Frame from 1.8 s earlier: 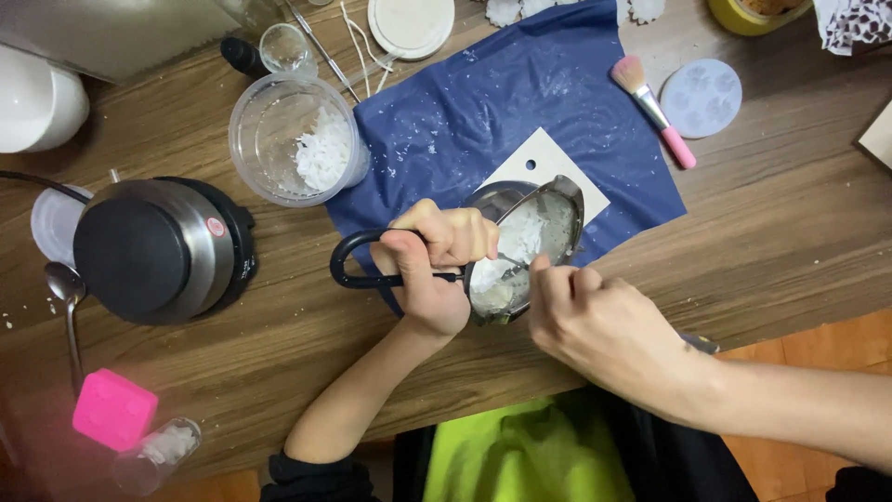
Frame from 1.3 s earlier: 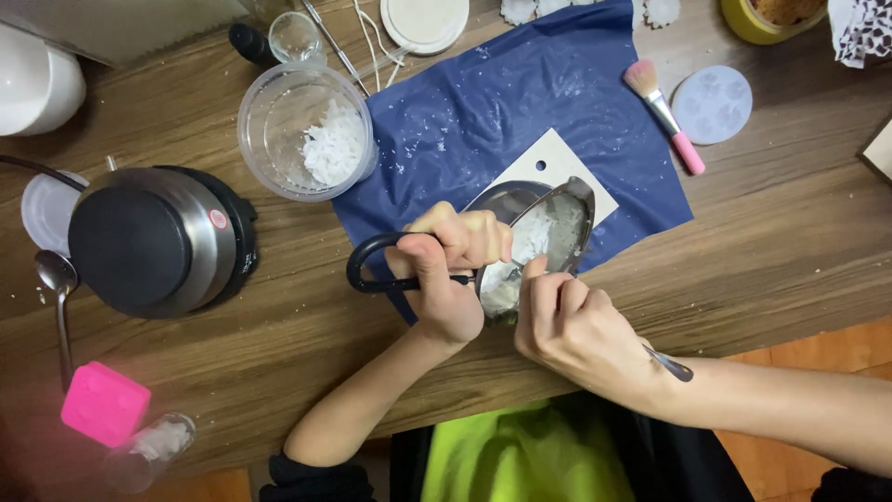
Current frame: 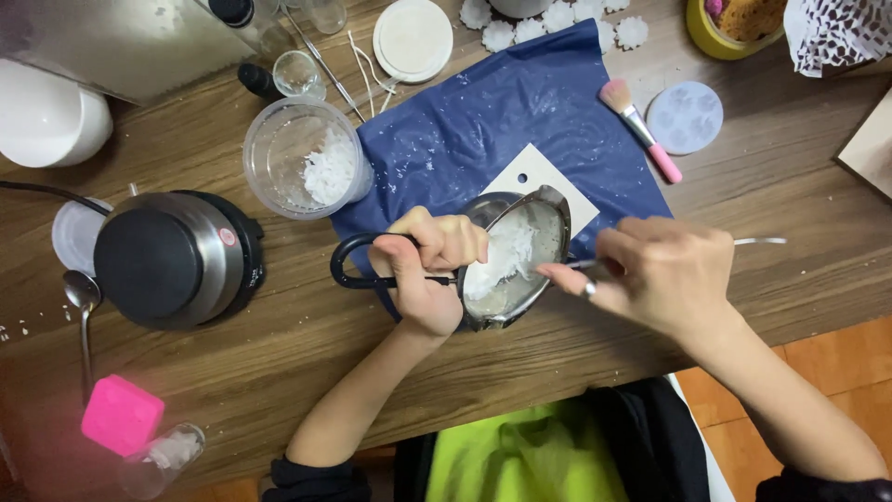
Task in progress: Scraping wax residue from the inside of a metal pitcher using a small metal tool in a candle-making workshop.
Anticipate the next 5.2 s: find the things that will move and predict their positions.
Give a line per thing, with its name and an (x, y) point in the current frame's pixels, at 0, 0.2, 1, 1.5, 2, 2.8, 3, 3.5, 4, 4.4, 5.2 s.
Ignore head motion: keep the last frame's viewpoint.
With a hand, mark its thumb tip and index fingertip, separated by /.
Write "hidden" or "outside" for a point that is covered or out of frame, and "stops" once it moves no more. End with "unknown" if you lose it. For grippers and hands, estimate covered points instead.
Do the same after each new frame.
steel pitcher with black loop handle: (510, 258) (507, 258) (494, 260) (499, 266) (502, 265) (492, 256) (486, 254) (494, 259) stops
thin metal scraping tool: (655, 254) (647, 241) (523, 383) (595, 325) (607, 298) (573, 306) (567, 314) (579, 294) (627, 275) (649, 256) (600, 292)
right hand: (536, 269)/(622, 275) (527, 264)/(622, 261) (470, 401)/(443, 393) (517, 325)/(523, 303) (577, 298)/(552, 273) (527, 288)/(525, 308) (511, 290)/(519, 269) (539, 296)/(522, 277) (544, 275)/(583, 286) (551, 262)/(599, 262) (565, 287)/(560, 286)

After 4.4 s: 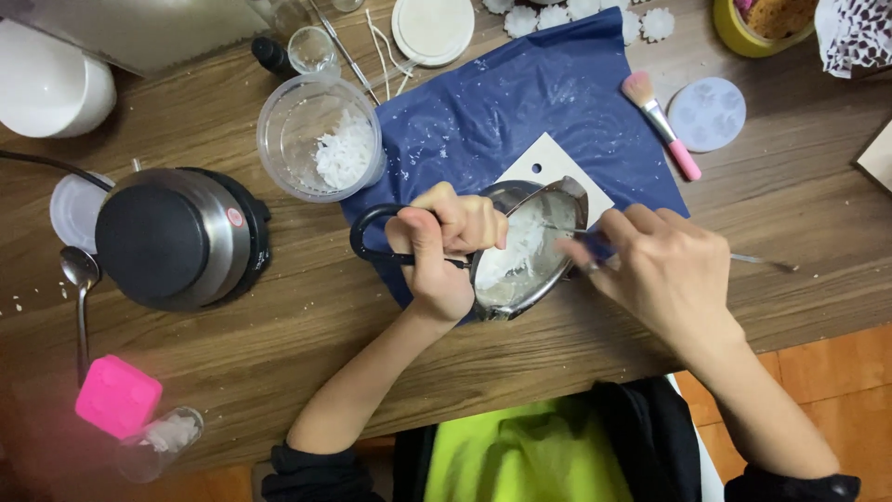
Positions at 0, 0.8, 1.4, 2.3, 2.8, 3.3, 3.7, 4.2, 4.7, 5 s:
steel pitcher with black loop handle: (523, 248) (520, 247) (510, 244) (514, 243) (518, 248) (499, 235) (505, 235) (512, 236) (516, 249) (511, 249)
thin metal scraping tool: (666, 247) (615, 281) (559, 331) (590, 259) (620, 270) (572, 303) (600, 257) (618, 253) (620, 284) (617, 286)
left hand: (404, 209)/(446, 252) (406, 209)/(446, 253) (402, 220)/(444, 250) (391, 213)/(440, 253) (406, 210)/(446, 254) (394, 219)/(443, 258) (395, 211)/(440, 250) (387, 216)/(447, 249) (347, 259)/(453, 260) (347, 259)/(452, 262)
right hand: (566, 250)/(615, 252) (580, 276)/(575, 274) (535, 272)/(543, 271) (554, 271)/(538, 257) (573, 259)/(569, 262) (513, 265)/(533, 263) (556, 268)/(546, 254) (577, 267)/(575, 255) (572, 279)/(569, 281) (566, 278)/(565, 281)

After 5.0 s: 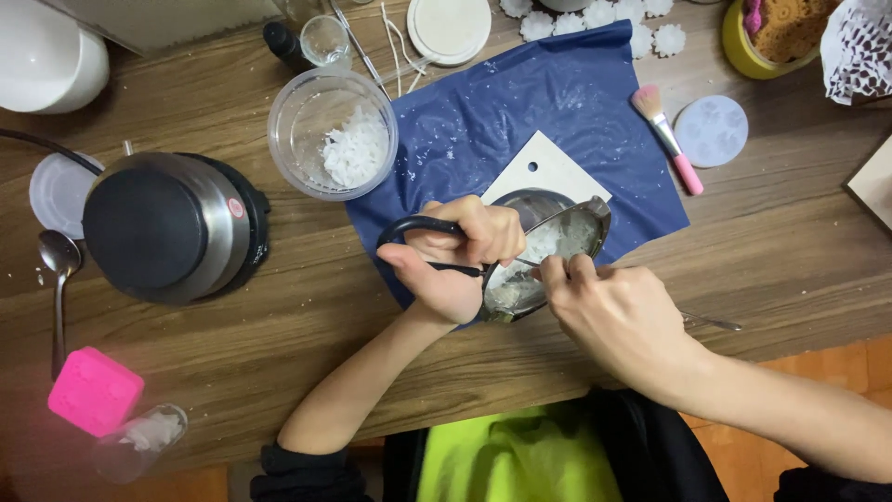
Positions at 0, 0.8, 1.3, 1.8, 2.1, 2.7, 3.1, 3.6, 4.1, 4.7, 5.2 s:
steel pitcher with black loop handle: (538, 254) (539, 243) (542, 244) (539, 255) (542, 256) (540, 250) (545, 253) (556, 253) (557, 256) (552, 256) (549, 256)
thin metal scraping tool: (626, 294) (584, 316) (597, 273) (622, 286) (623, 288) (601, 309) (588, 289) (633, 287) (612, 290) (626, 298) (626, 302)
left hand: (372, 257)/(473, 264) (366, 265)/(456, 268) (365, 273)/(456, 266) (370, 256)/(460, 263) (371, 254)/(461, 263) (371, 270)/(458, 272) (364, 277)/(453, 273) (368, 266)/(457, 271) (379, 271)/(462, 277) (399, 273)/(468, 271) (397, 273)/(464, 271)
right hand: (575, 284)/(574, 288) (517, 264)/(546, 266) (533, 260)/(542, 263) (591, 294)/(576, 275) (600, 294)/(562, 258) (547, 290)/(544, 267) (558, 292)/(532, 261) (602, 295)/(566, 265) (568, 280)/(557, 275) (595, 290)/(562, 271) (596, 291)/(570, 274)

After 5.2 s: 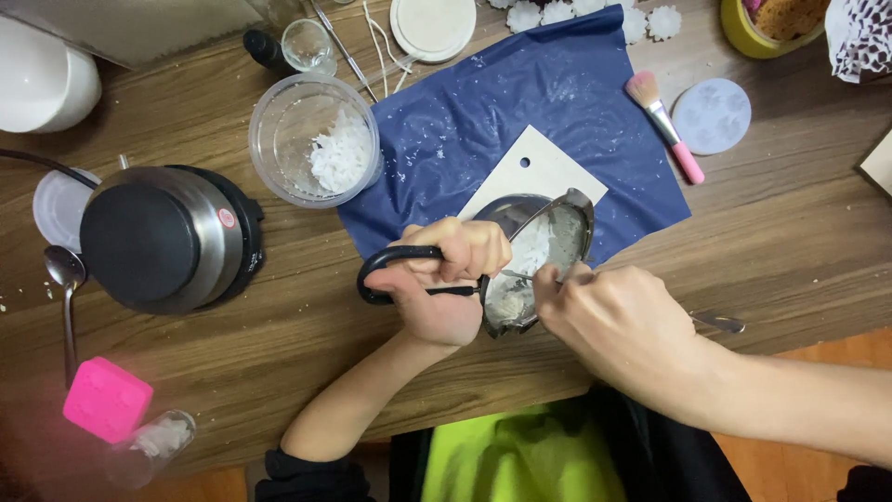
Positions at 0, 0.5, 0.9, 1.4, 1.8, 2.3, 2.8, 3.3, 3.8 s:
thin metal scraping tool: (622, 298) (609, 311) (604, 300) (604, 280) (589, 280) (596, 278) (589, 281) (603, 256) (605, 273)
left hand: (371, 284)/(447, 276) (366, 285)/(445, 277) (346, 304)/(434, 292) (352, 332)/(436, 313) (360, 339)/(438, 317) (366, 333)/(452, 315) (348, 298)/(435, 294) (354, 245)/(432, 270) (354, 242)/(432, 270)
right hand: (591, 288)/(564, 271) (573, 285)/(564, 296) (555, 292)/(548, 274) (558, 304)/(542, 274) (549, 296)/(541, 288) (529, 273)/(543, 292) (542, 283)/(542, 290) (559, 279)/(543, 274) (566, 297)/(556, 278)

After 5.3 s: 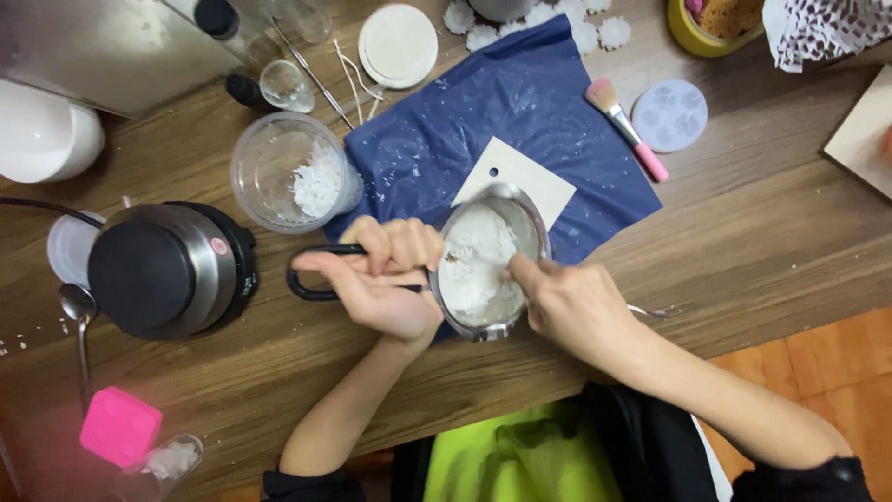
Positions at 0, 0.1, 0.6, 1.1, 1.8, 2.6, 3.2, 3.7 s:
steel pitcher with black loop handle: (491, 262) (491, 259) (491, 258) (482, 260) (497, 260) (480, 235) stops
thin metal scraping tool: (564, 287) (565, 284) (559, 294) (555, 273) (668, 214) (662, 216) (625, 180) (548, 177)
left hand: (300, 258)/(378, 273) (305, 257)/(384, 273) (305, 265)/(386, 280) (302, 269)/(381, 277) (326, 221)/(396, 241) (440, 333)/(437, 371) (435, 232)/(447, 250) (484, 215)/(480, 201)
right hand: (539, 296)/(526, 277) (538, 302)/(523, 285) (521, 301)/(507, 288) (531, 279)/(517, 266) (549, 246)/(614, 243) (590, 241)/(596, 237) (637, 209)/(639, 178) (549, 172)/(537, 172)

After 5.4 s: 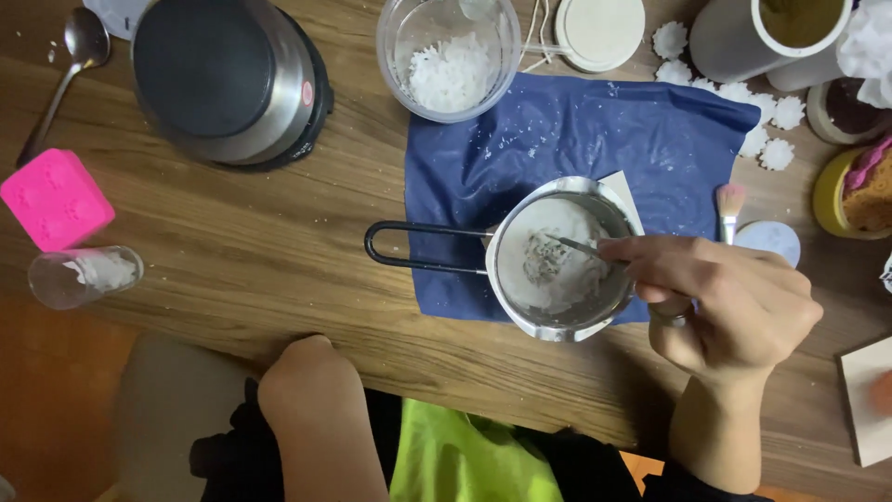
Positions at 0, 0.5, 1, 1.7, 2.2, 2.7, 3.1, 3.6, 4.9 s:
steel pitcher with black loop handle: (562, 258) (562, 258) (562, 258) (562, 258) (537, 300) (567, 241) (587, 253) (590, 276) (590, 276)
thin metal scraping tool: (648, 269) (648, 267) (651, 262) hidden hidden (697, 208) (742, 229) (736, 266) hidden
right hand: (663, 274)/(641, 278) (657, 273)/(638, 286) (659, 270)/(643, 285) (627, 281)/(721, 208) (653, 213)/(649, 233) (740, 196)/(704, 204) (825, 214)/(772, 218) (762, 264)/(702, 256) (699, 282)/(661, 296)

